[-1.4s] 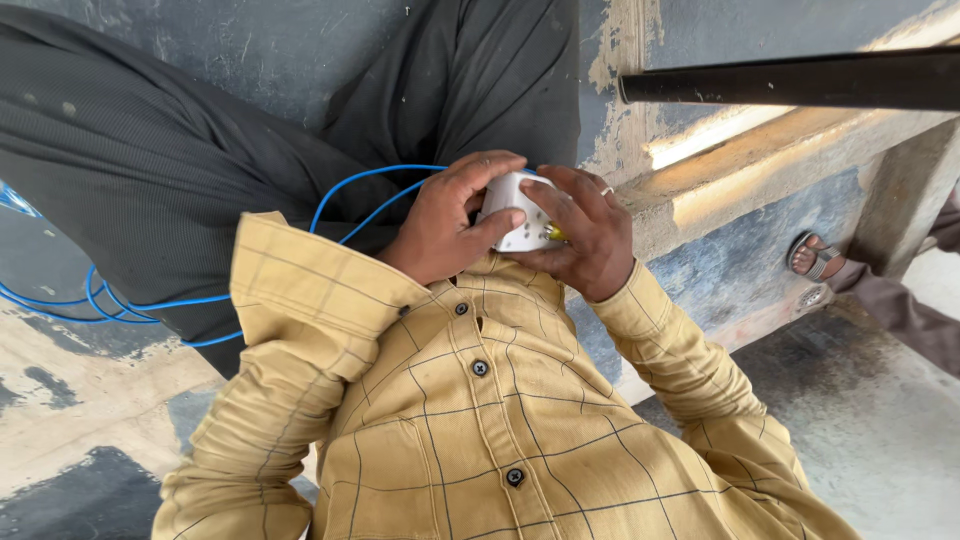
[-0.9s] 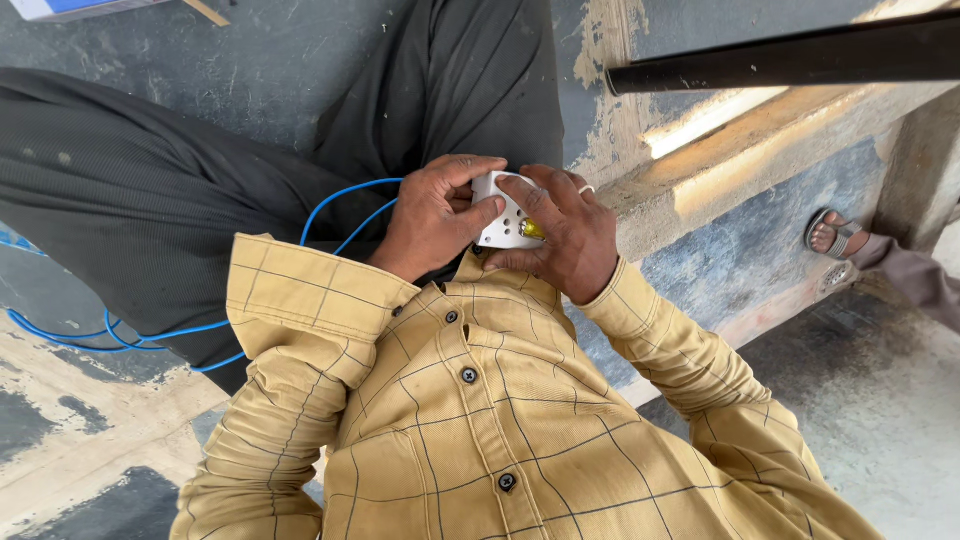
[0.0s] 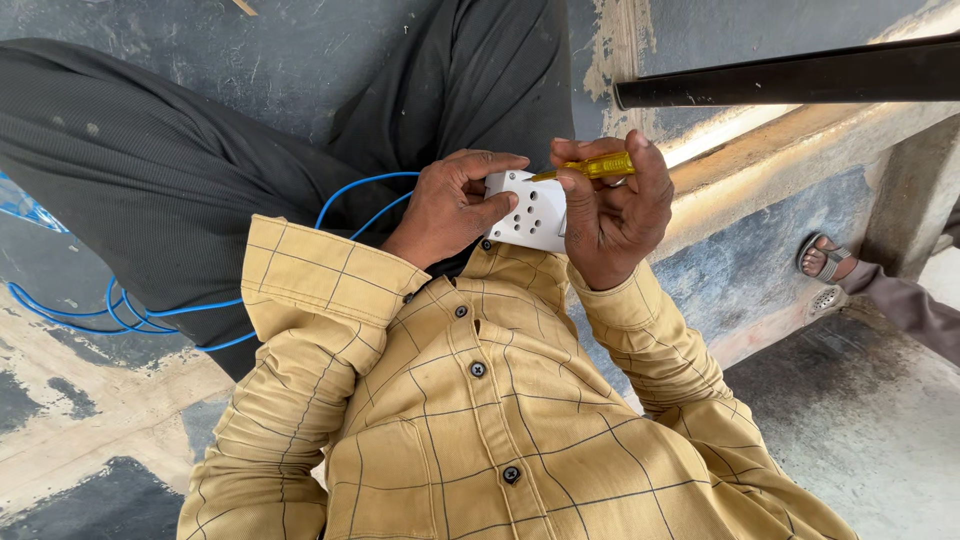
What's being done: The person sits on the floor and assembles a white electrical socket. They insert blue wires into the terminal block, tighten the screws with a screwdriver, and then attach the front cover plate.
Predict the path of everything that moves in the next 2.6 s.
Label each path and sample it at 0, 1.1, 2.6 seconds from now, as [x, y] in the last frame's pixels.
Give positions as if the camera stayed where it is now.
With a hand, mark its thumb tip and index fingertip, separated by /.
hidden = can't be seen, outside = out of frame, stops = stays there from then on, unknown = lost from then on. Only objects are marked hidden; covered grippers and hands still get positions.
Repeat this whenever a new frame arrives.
yellow-handled screwdriver: [588, 168] [573, 168] [551, 180]
right hand: [561, 176]/[636, 132] [555, 171]/[605, 130] [525, 191]/[545, 131]

